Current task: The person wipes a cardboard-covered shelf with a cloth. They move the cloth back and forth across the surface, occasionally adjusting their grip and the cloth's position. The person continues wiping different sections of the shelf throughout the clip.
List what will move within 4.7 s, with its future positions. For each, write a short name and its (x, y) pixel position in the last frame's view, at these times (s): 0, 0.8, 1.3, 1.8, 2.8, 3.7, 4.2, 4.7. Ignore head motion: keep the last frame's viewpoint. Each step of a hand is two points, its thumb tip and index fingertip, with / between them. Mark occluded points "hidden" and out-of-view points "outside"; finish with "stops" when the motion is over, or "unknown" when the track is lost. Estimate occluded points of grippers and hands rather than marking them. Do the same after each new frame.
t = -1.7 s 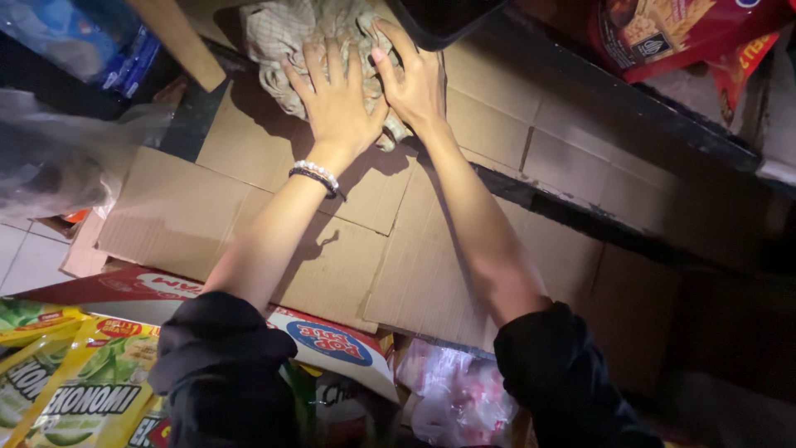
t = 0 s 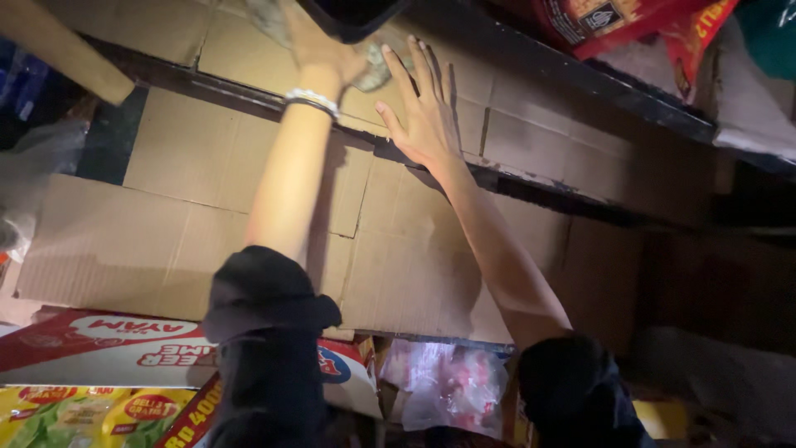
crumpled grey checked cloth: (326, 37) (291, 62) (247, 30) (275, 43) (332, 68) (134, 22) (281, 27) (403, 32)
left hand: (377, 26)/outside (329, 74)/(298, 20) (290, 11)/outside unknown
right hand: (377, 107)/(389, 49) (367, 127)/(384, 65) (375, 116)/(381, 62) (384, 104)/(398, 46) (381, 119)/(387, 63) (379, 110)/(395, 55) (378, 108)/(394, 51) (388, 103)/(402, 50)

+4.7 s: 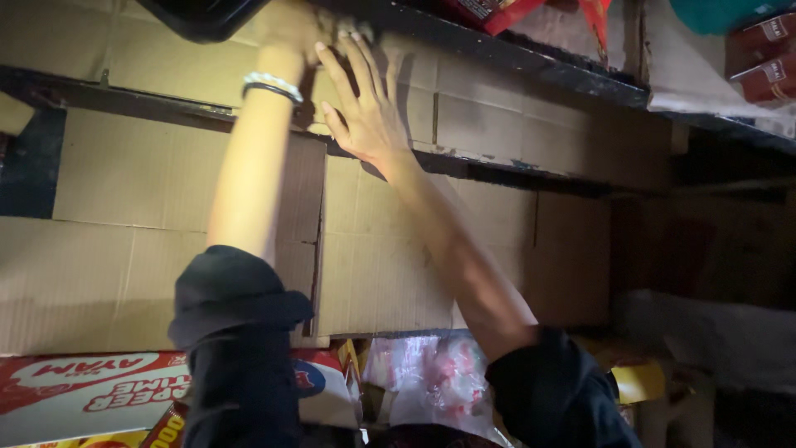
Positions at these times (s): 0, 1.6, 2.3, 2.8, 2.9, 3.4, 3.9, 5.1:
crumpled grey checked cloth: (333, 27) (210, 52) (288, 79) (165, 81) (165, 76) (277, 68) (322, 70) (404, 67)
left hand: (342, 38)/outside (243, 40)/(219, 30) (314, 132)/(317, 99) (200, 92)/(180, 60) (204, 78)/(187, 45) (307, 74)/(304, 47) (281, 67)/(253, 19) (269, 58)/(239, 33)
right hand: (322, 105)/(325, 48) (304, 124)/(318, 59) (305, 149)/(319, 68) (306, 136)/(315, 70) (307, 138)/(317, 68) (303, 146)/(318, 58) (309, 128)/(299, 67) (404, 96)/(414, 70)

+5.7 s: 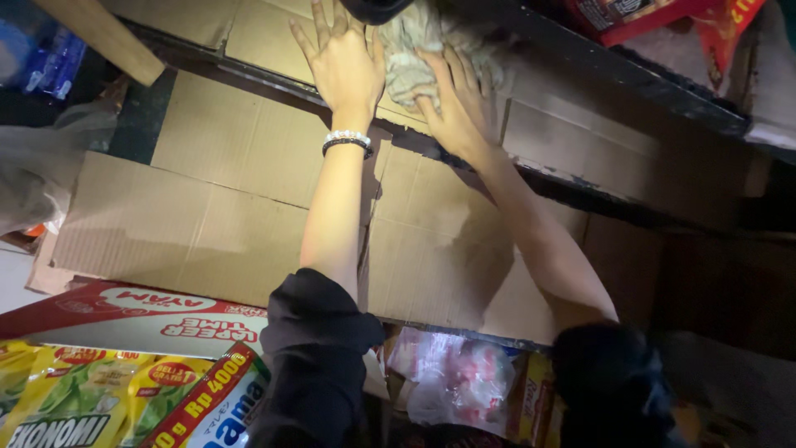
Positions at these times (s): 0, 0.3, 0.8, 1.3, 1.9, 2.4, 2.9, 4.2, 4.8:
crumpled grey checked cloth: (433, 60) (428, 32) (507, 53) (501, 85) (442, 26) (549, 73) (535, 100) (529, 61) (586, 112)
left hand: (375, 32)/(353, 10) (373, 30)/(351, 5) (378, 23)/(360, 7) (379, 24)/outside (376, 24)/outside (381, 21)/outside (385, 23)/outside (506, 112)/(500, 94) (501, 110)/(498, 98)
right hand: (422, 102)/(425, 53) (425, 50)/(438, 8) (503, 74)/(525, 45) (478, 140)/(487, 96) (435, 45)/(451, 12) (537, 88)/(561, 57) (504, 146)/(524, 109) (520, 76)/(537, 54) (557, 120)/(589, 98)

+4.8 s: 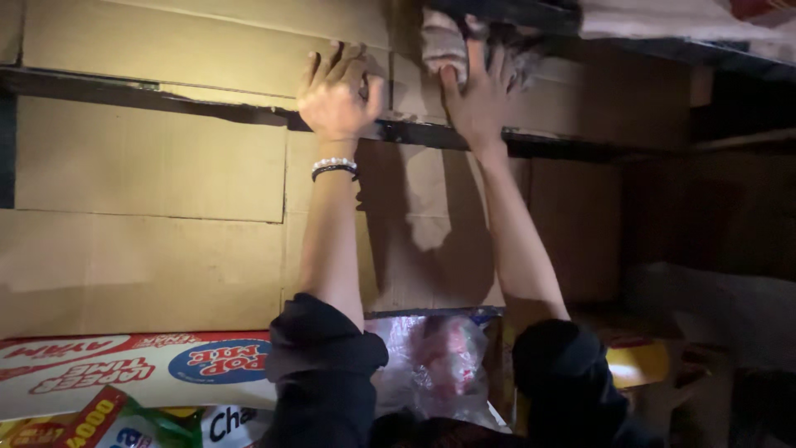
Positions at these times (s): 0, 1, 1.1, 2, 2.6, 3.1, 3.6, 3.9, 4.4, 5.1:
crumpled grey checked cloth: (473, 52) (411, 23) (412, 23) (591, 74) (522, 78) (508, 44) (614, 66) (632, 80) (544, 76) (625, 80)
left hand: (370, 71)/(365, 59) (362, 74)/(360, 58) (361, 73)/(360, 56) (360, 70)/(357, 52) (353, 69)/(351, 49) (350, 71)/(350, 51) stops
right hand: (444, 69)/(472, 36) (407, 56)/(421, 10) (419, 51)/(433, 5) (560, 85)/(591, 62) (486, 105)/(515, 69) (484, 48)/(499, 23) (564, 50)/(577, 39) (582, 93)/(621, 72) (507, 100)/(540, 68) (547, 33)/(557, 31)

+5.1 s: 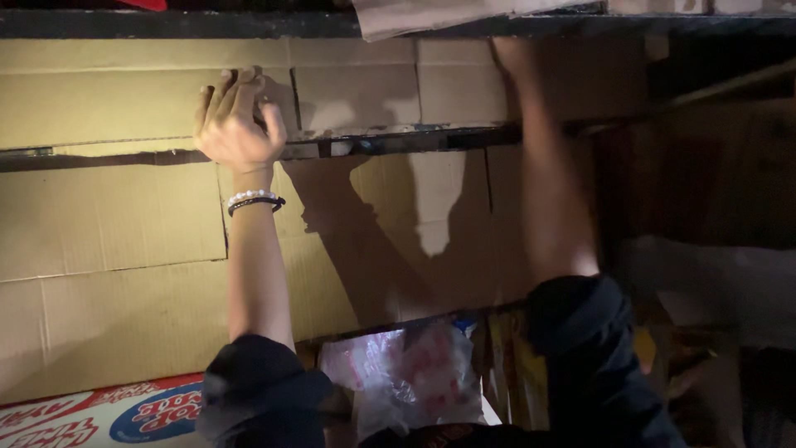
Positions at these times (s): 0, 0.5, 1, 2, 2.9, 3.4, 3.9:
crumpled grey checked cloth: (576, 57) (636, 50) (581, 67) hidden (622, 52) (596, 67) (458, 59)
right hand: (489, 20)/(502, 15) (581, 51)/(616, 36) (526, 90)/(566, 59) (540, 13)/(549, 18) (584, 49)/(635, 29) (546, 85)/(583, 63) (425, 93)/(454, 54)

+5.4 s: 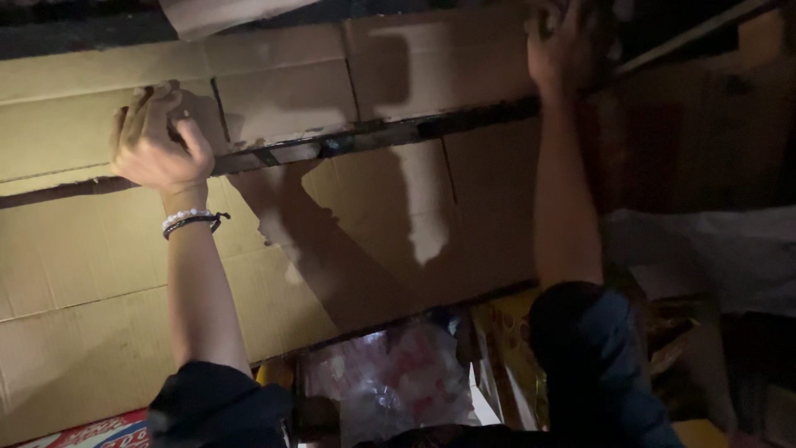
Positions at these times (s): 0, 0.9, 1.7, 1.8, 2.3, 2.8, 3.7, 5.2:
crumpled grey checked cloth: (575, 19) (483, 55) (431, 20) (457, 20) (580, 19) (547, 37) (373, 30) hidden
right hand: (534, 26)/(580, 1) (432, 96)/(458, 67) (396, 18)/(407, 15) (423, 11)/(435, 7) (528, 17)/outside (513, 57)/(548, 30) (326, 34)/(341, 31) (399, 6)/outside

